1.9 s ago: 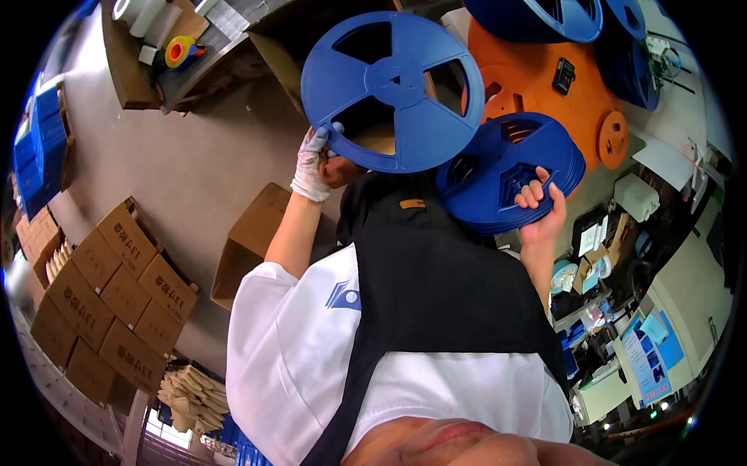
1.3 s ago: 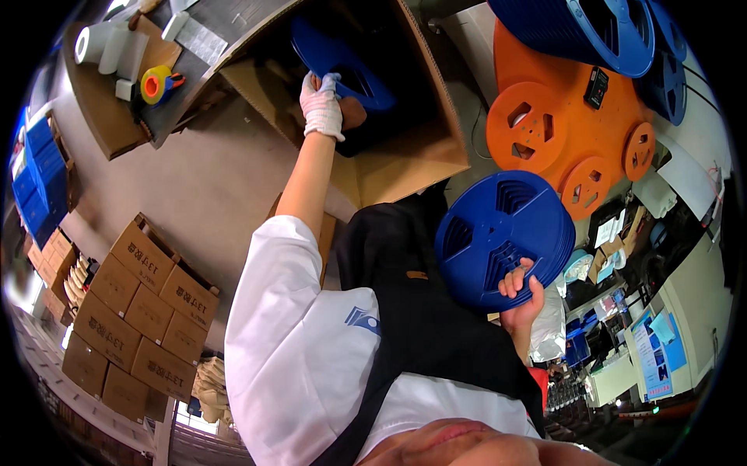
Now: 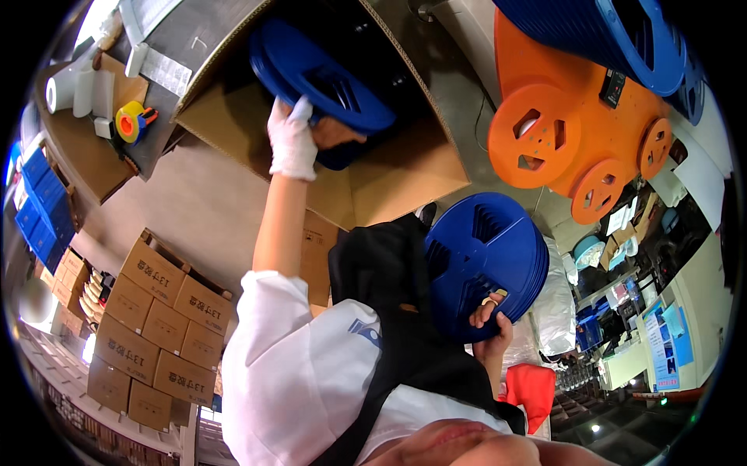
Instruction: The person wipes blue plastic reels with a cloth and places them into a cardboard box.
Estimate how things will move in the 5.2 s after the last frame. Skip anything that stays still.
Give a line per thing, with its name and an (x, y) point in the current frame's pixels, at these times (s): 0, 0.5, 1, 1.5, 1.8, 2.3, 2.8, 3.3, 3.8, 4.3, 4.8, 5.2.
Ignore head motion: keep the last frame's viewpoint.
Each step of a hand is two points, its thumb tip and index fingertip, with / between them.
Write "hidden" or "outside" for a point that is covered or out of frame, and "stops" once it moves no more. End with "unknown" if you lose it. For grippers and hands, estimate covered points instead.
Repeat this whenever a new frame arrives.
brown cloth: (335, 133) (290, 216) (298, 235) (318, 162) (346, 121) (355, 101) (342, 160) (335, 165) (510, 180) (427, 167) (385, 244) (359, 282)
stack of blue reels: (484, 266) (481, 252) (486, 247) (485, 245) (485, 249) (489, 253) (509, 258) (523, 251) (532, 276) (544, 267) (551, 265) (579, 254)
blue plastic reel: (327, 79) (310, 115) (327, 131) (303, 103) (338, 71) (348, 56) hidden hidden hidden hidden hidden hidden
blue plastic reel: hidden hidden hidden hidden hidden hidden hidden (525, 243) (530, 274) (545, 262) (543, 260) (416, 178)
left hand: (306, 96)/(303, 83) (252, 192)/(259, 168) (267, 213)/(276, 186) (290, 127)/(286, 111) (323, 83)/(321, 73) (333, 60)/(330, 54) (320, 146)/(323, 152) (297, 165)/(304, 147) (520, 235)/(541, 206) (415, 189)/(419, 162) (424, 269)/(448, 258) (330, 253)/(343, 233)
right hand: (503, 313)/(493, 294) (509, 302)/(499, 282) (519, 297)/(507, 275) (512, 292)/(501, 272) (509, 296)/(500, 276) (504, 303)/(495, 281) (529, 310)/(520, 293) (600, 324)/(578, 317) (612, 336)/(577, 333) (630, 332)/(602, 324) (656, 314)/(628, 257) (629, 270)/(609, 249)

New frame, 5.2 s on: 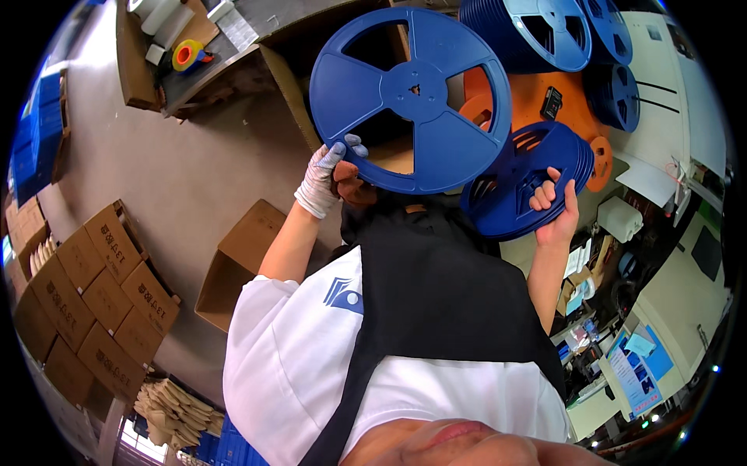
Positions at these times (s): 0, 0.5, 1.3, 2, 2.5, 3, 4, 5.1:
brown cloth: (353, 184) (338, 181) (321, 186) (426, 109) (425, 105) (342, 125) (322, 144) hidden
stack of blue reels: (528, 178) (510, 176) (509, 181) (474, 177) (472, 173) (501, 198) (477, 196) (453, 232)
blue plastic reel: (412, 97) (384, 89) (416, 134) (456, 167) (463, 171) (466, 165) (329, 93) hidden
left hand: (341, 144)/(352, 138) (318, 143)/(331, 137) (326, 152)/(339, 156) (469, 179)/(491, 155) (491, 153)/(506, 124) (342, 101)/(340, 83) (323, 103)/(324, 97) (361, 78)/(357, 73)
right hand: (572, 182)/(550, 169) (559, 188)/(539, 179) (552, 209)/(526, 184) (532, 229)/(520, 196) (531, 241)/(516, 208) (551, 235)/(537, 210) (521, 215)/(505, 199) (488, 261)/(473, 250)

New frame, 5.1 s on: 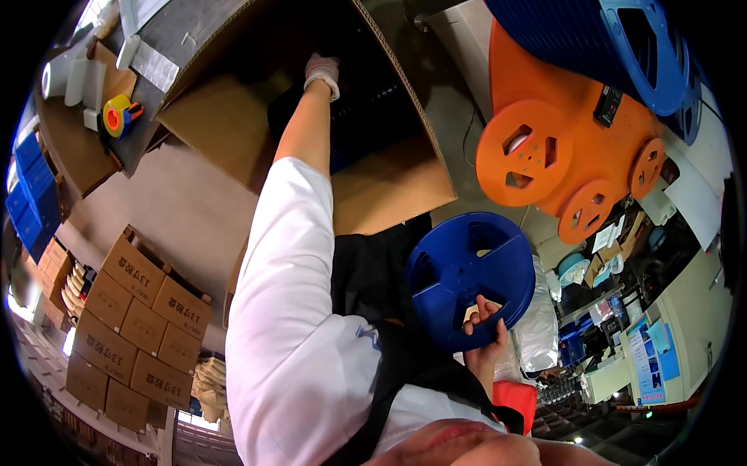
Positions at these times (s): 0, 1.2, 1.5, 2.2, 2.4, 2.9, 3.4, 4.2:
brown cloth: hidden (344, 119) (334, 122) (385, 201) (456, 232) (425, 179) (358, 252) (359, 307)
stack of blue reels: (470, 280) (475, 282) (480, 281) (512, 254) (496, 286) (518, 312) (538, 292) (567, 256)
blue plastic reel: hidden hidden hidden (515, 250) (494, 284) (510, 308) (540, 287) (379, 204)
left hand: (341, 63)/(336, 55) (339, 78)/(337, 75) (324, 100)/(319, 92) (340, 197)/(350, 147) (516, 288)/(544, 265) (460, 213)/(469, 182) (403, 278)/(437, 261) (307, 287)/(314, 254)
right hand: (504, 320)/(490, 303) (501, 321)/(490, 305) (503, 319)/(491, 306) (596, 340)/(567, 336) (589, 356)/(554, 355) (603, 366)/(567, 362) (647, 357)/(622, 348) (629, 274)/(607, 250)

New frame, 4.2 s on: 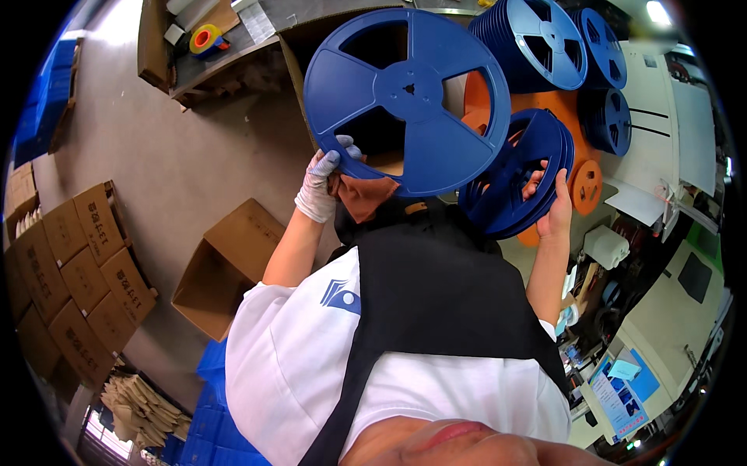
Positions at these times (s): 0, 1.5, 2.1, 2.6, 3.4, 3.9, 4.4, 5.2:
brown cloth: (364, 195) (368, 124) (402, 91) (444, 110) (373, 125) (371, 160) (369, 196) (339, 172)
stack of blue reels: (517, 172) (509, 228) (487, 165) (465, 162) (482, 170) hidden hidden hidden
blue plastic reel: (407, 97) (358, 80) hidden hidden hidden hidden hidden hidden
blue plastic reel: hidden hidden (488, 165) (464, 161) (486, 158) (459, 123) (433, 115) (342, 110)
blue plastic reel: hidden hidden hidden hidden hidden (520, 179) (511, 206) (504, 200)
left hand: (336, 154)/(346, 140) (362, 101)/(357, 99) (392, 85)/(395, 69) (466, 159)/(482, 135) (376, 137)/(388, 108) (397, 167)/(405, 154) (361, 150)/(373, 146) (332, 136)/(335, 133)
right hand: (564, 170)/(544, 163) (543, 255)/(528, 241) (559, 231)/(543, 212) (549, 222)/(522, 211) (565, 221)/(545, 204) (576, 192)/(552, 173) (552, 214)/(533, 206) (543, 212)/(523, 204)

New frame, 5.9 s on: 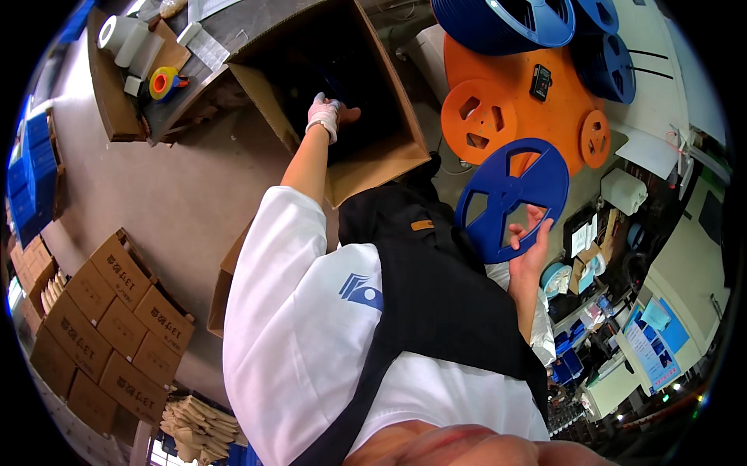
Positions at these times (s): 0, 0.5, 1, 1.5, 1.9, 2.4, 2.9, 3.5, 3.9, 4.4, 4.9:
brown cloth: (349, 114) (440, 118) (402, 106) (380, 130) (495, 114) (501, 118) (363, 130) (384, 212) (357, 204) (322, 189) (332, 127)
blue plastic reel: (511, 198) (460, 157) (469, 168) (494, 150) (453, 156) (448, 164) (486, 140) (433, 112) (425, 108) (311, 130) (319, 81)
left hand: (325, 93)/(325, 93) (478, 168)/(497, 141) (426, 143)/(432, 122) (366, 112)/(372, 90) (505, 167)/(538, 142) (497, 167)/(527, 152) (385, 188)/(414, 150) (366, 168)/(377, 158) (350, 168)/(360, 156) (309, 157)/(310, 152) (324, 96)/(322, 94)
right hand: (553, 221)/(533, 209) (552, 211)/(525, 204) (553, 224)/(528, 228) (579, 212)/(551, 206) (548, 205)/(507, 207) (546, 197)/(512, 210) (590, 185)/(561, 183) (591, 192)/(570, 170) (567, 187)/(553, 171) (539, 191)/(526, 181) (526, 206)/(513, 197)

